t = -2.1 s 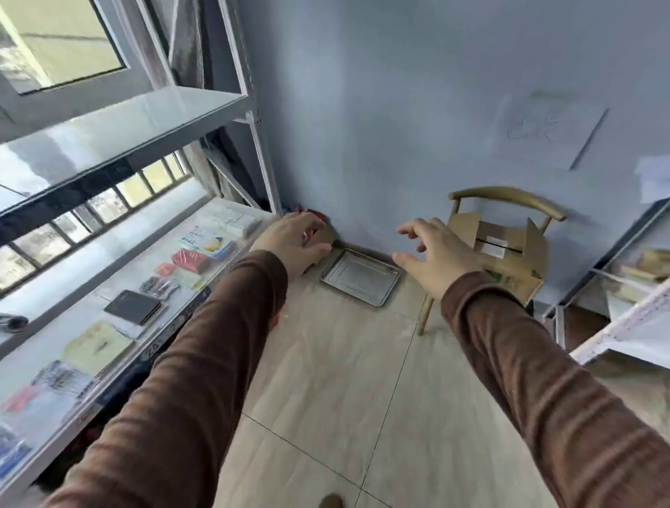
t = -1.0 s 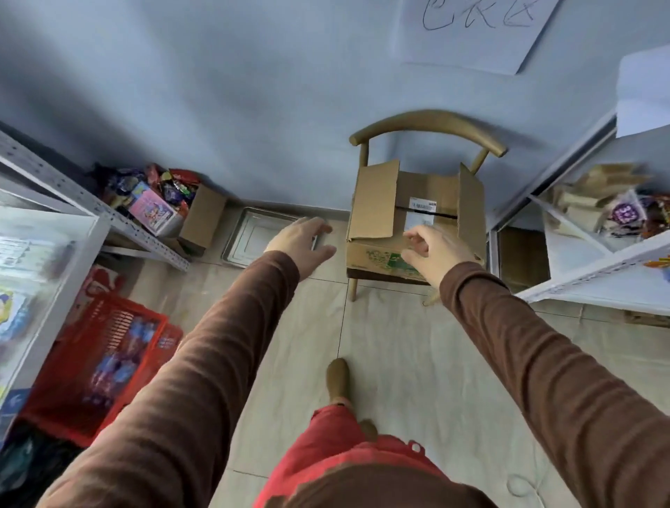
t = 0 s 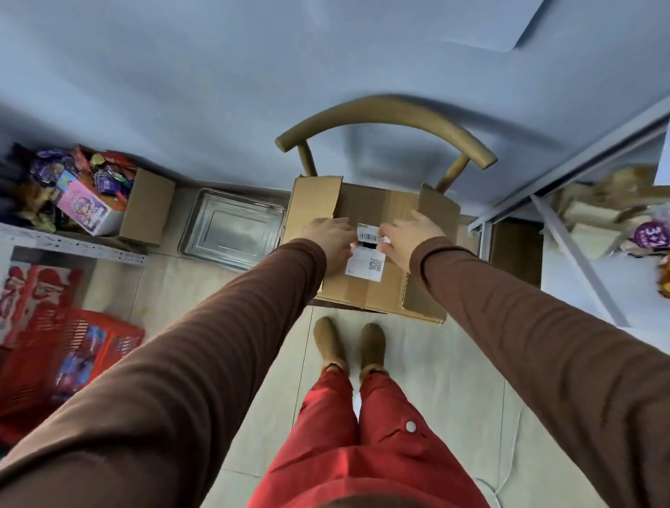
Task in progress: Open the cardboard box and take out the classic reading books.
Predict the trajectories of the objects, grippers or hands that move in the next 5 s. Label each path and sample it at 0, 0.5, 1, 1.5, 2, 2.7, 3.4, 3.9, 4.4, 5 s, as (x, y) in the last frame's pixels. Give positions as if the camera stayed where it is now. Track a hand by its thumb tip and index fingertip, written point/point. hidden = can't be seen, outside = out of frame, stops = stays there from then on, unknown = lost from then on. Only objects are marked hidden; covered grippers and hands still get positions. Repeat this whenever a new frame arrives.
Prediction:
left hand: (349, 248)/(357, 238) (278, 237)/(269, 225) (277, 216)/(287, 247) (295, 325)/(293, 284) (307, 265)/(298, 243) (313, 203)/(308, 173) (336, 196)/(331, 156) (317, 225)/(311, 191) (311, 265)/(298, 235) (314, 250)/(294, 234)
right hand: (379, 240)/(382, 231) (449, 248)/(463, 240) (456, 220)/(447, 240) (441, 177)/(453, 171) (362, 245)/(371, 241) (384, 217)/(405, 189) (402, 198)/(420, 168) (360, 241)/(367, 233) (338, 250)/(358, 261) (342, 257)/(346, 257)

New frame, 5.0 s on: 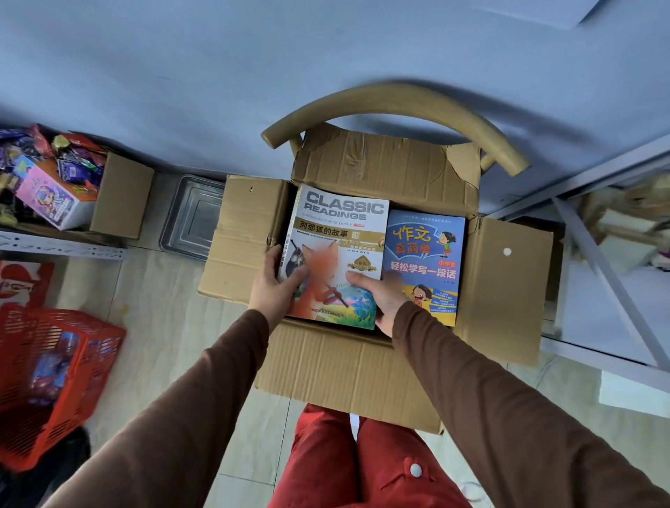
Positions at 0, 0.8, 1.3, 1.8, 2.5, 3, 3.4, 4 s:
stack of Classic Readings books with fox cover: (335, 258) (274, 276) outside hidden hidden hidden hidden hidden
left hand: (308, 269)/(286, 248) (256, 293)/(261, 283) outside unknown
right hand: (342, 277)/(346, 272) (303, 270)/(321, 249) outside unknown

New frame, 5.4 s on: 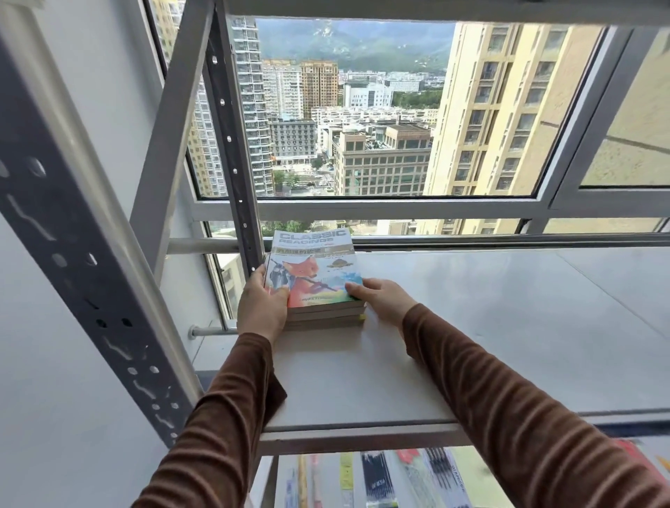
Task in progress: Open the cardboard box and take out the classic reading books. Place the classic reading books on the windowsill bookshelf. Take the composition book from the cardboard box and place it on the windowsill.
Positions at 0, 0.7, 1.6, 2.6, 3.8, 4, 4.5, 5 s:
left hand: (285, 286)/(265, 265) (503, 365)/(506, 340) unknown
right hand: (345, 286)/(352, 290) (569, 399)/(574, 376) unknown

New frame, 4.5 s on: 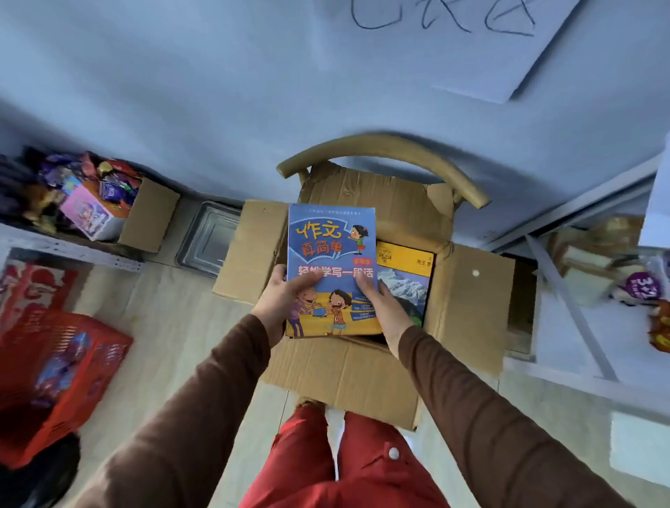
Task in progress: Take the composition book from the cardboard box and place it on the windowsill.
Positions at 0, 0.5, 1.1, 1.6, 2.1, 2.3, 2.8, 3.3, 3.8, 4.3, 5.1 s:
stack of composition books with blue cover: (333, 270) outside hidden hidden hidden hidden hidden hidden hidden hidden hidden
left hand: (322, 277)/(308, 272) outside unknown
right hand: (355, 273)/(356, 275) outside unknown

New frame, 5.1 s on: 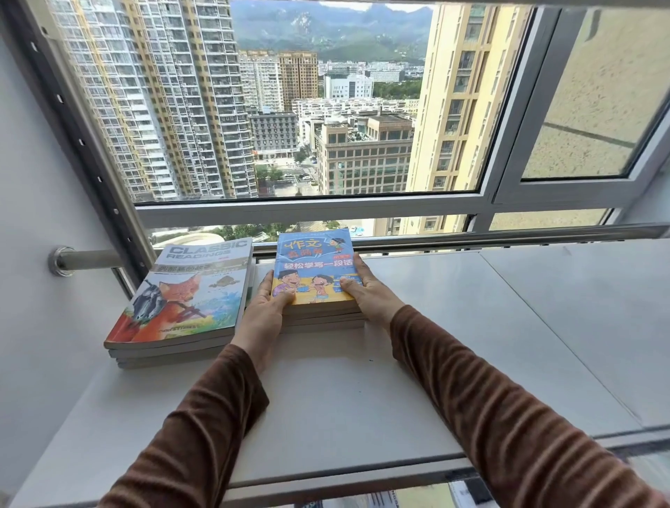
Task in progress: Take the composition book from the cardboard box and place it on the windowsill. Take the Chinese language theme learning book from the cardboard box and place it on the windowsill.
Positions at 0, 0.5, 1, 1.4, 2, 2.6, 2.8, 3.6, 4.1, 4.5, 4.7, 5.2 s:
left hand: (294, 292)/(277, 270) (293, 289)/(280, 276) (293, 294)/(282, 278) (324, 282)/(320, 255) outside unknown
right hand: (339, 276)/(354, 253) (348, 283)/(360, 272) (348, 282)/(352, 273) (373, 290)/(386, 268) outside unknown

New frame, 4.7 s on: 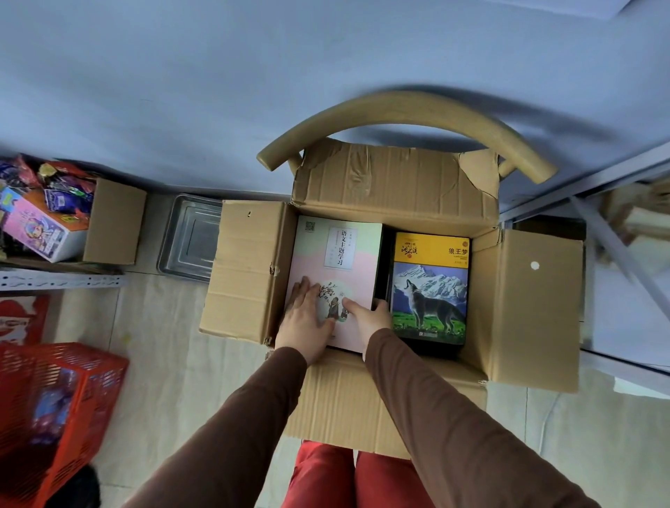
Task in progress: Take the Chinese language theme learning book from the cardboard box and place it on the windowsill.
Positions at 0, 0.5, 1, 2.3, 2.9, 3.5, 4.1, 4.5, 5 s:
stack of pink and green Chinese language books: (335, 283) (336, 283) (340, 284) outside hidden hidden hidden hidden hidden
left hand: (330, 317)/(314, 282) (328, 308)/(302, 276) (322, 300)/(295, 270) outside unknown
right hand: (340, 298)/(368, 302) (335, 300)/(362, 302) (343, 307)/(350, 296) outside unknown

